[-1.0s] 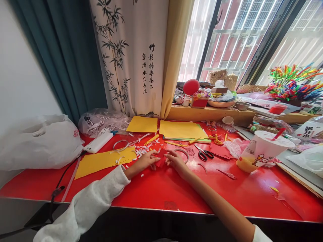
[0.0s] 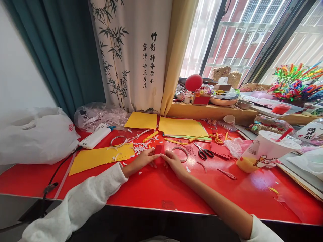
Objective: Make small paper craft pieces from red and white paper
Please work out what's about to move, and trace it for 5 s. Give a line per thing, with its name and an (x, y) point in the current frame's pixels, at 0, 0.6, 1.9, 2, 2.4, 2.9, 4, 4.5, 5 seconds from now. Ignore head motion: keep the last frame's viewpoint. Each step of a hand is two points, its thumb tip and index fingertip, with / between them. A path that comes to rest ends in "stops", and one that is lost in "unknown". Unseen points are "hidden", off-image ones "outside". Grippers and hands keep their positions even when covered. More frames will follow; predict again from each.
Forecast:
small folded red paper piece: (159, 151) (158, 155) (158, 158) (158, 158) (159, 164) (159, 164) (160, 164) (161, 164) (161, 172)
left hand: (161, 154)/(158, 155) (160, 152)/(154, 155) (160, 153)/(155, 158) (160, 153)/(156, 158) (161, 157)/(157, 161) (160, 155)/(155, 160) (160, 154)/(157, 158) (159, 154)/(155, 159) (160, 161)/(158, 165)
right hand: (160, 154)/(162, 159) (156, 162)/(162, 162) (157, 162)/(157, 170) (157, 162)/(157, 170) (163, 156)/(163, 160) (163, 156)/(163, 160) (163, 156)/(163, 161) (164, 155)/(164, 160) (160, 159)/(162, 161)

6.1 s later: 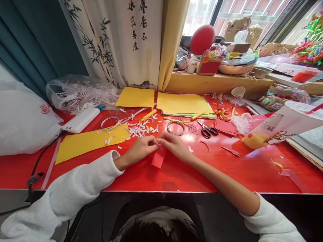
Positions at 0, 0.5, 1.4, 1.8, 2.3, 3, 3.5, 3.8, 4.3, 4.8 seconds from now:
small folded red paper piece: (159, 156) (159, 156) (157, 151) (157, 149) (161, 145) (160, 151) (159, 154) (159, 151) (166, 143) (161, 157)
left hand: (159, 146)/(155, 149) (160, 146)/(155, 149) (158, 143)/(154, 146) (158, 143)/(152, 147) (157, 143)/(150, 146) (160, 141)/(157, 142) (159, 143)/(157, 146) (159, 144)/(157, 147) (164, 156)/(158, 159) (161, 144)/(158, 144)
right hand: (159, 138)/(161, 142) (159, 142)/(164, 146) (159, 136)/(165, 143) (160, 135)/(166, 142) (162, 133)/(167, 140) (160, 135)/(166, 142) (159, 138)/(163, 144) (160, 136)/(164, 142) (165, 130)/(168, 136) (159, 140)/(165, 146)

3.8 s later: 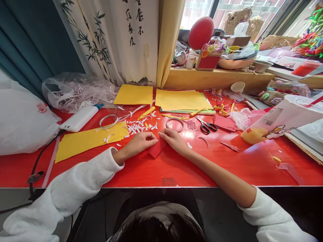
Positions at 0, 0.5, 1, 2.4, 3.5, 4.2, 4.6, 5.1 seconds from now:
small folded red paper piece: (157, 147) (164, 139) (160, 153) (161, 144) (160, 131) (159, 133) (160, 135) (158, 136)
left hand: (158, 140)/(156, 144) (162, 152)/(156, 155) (160, 140)/(157, 141) (156, 138)/(153, 142) (162, 141)/(152, 144) (154, 134)/(157, 125) (162, 146)/(159, 130) (153, 141)/(156, 127)
right hand: (159, 133)/(163, 139) (164, 127)/(167, 133) (157, 137)/(163, 142) (162, 129)/(166, 135) (162, 129)/(164, 135) (159, 133)/(164, 139) (159, 135)/(166, 140) (158, 135)/(166, 140)

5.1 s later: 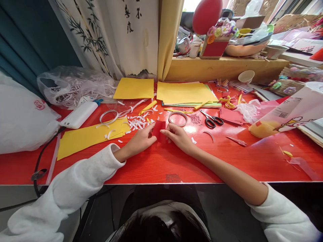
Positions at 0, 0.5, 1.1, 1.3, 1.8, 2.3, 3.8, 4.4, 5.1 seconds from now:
small folded red paper piece: (160, 131) (160, 134) (159, 137) (160, 138) (160, 139) (160, 141) (159, 142) (160, 143) (160, 145)
left hand: (155, 136)/(158, 122) (159, 129)/(159, 127) (156, 129)/(160, 123) (159, 130)/(163, 127) (160, 131)/(160, 129) (161, 131)/(159, 133) (161, 134)/(160, 134) (162, 135)/(157, 138) (163, 137)/(157, 141)
right hand: (161, 130)/(169, 136) (163, 128)/(162, 128) (163, 127)/(162, 131) (163, 127)/(163, 131) (164, 126)/(163, 132) (162, 129)/(163, 135) (161, 130)/(163, 135) (161, 131)/(163, 135) (160, 132)/(164, 137)

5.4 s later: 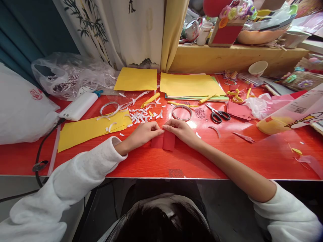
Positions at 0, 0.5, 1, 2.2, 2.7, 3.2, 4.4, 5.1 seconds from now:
small folded red paper piece: (163, 139) (164, 139) (165, 138) (163, 134) (163, 131) (163, 132) stops
left hand: (165, 131)/(158, 135) (164, 132)/(158, 136) (166, 131)/(159, 135) (164, 126)/(160, 131) (162, 124)/(157, 129) (164, 125)/(160, 130) (163, 125)/(161, 129) (165, 129)/(158, 134)
right hand: (163, 126)/(167, 131) (163, 127)/(165, 131) (164, 124)/(168, 130) (163, 127)/(174, 133) (171, 114)/(162, 127) (161, 129)/(175, 132) (163, 130)/(164, 134) (163, 129)/(160, 127)

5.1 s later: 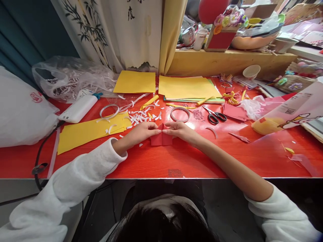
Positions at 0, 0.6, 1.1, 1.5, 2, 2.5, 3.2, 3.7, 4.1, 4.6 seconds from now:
right hand: (162, 131)/(159, 129) (162, 130)/(165, 136) (162, 132)/(165, 135) (162, 136)/(169, 136) (161, 135)/(168, 137) (162, 132)/(166, 136) (160, 135)/(169, 137) (161, 134)/(164, 139) (162, 132)/(168, 137) (160, 136)/(166, 138)

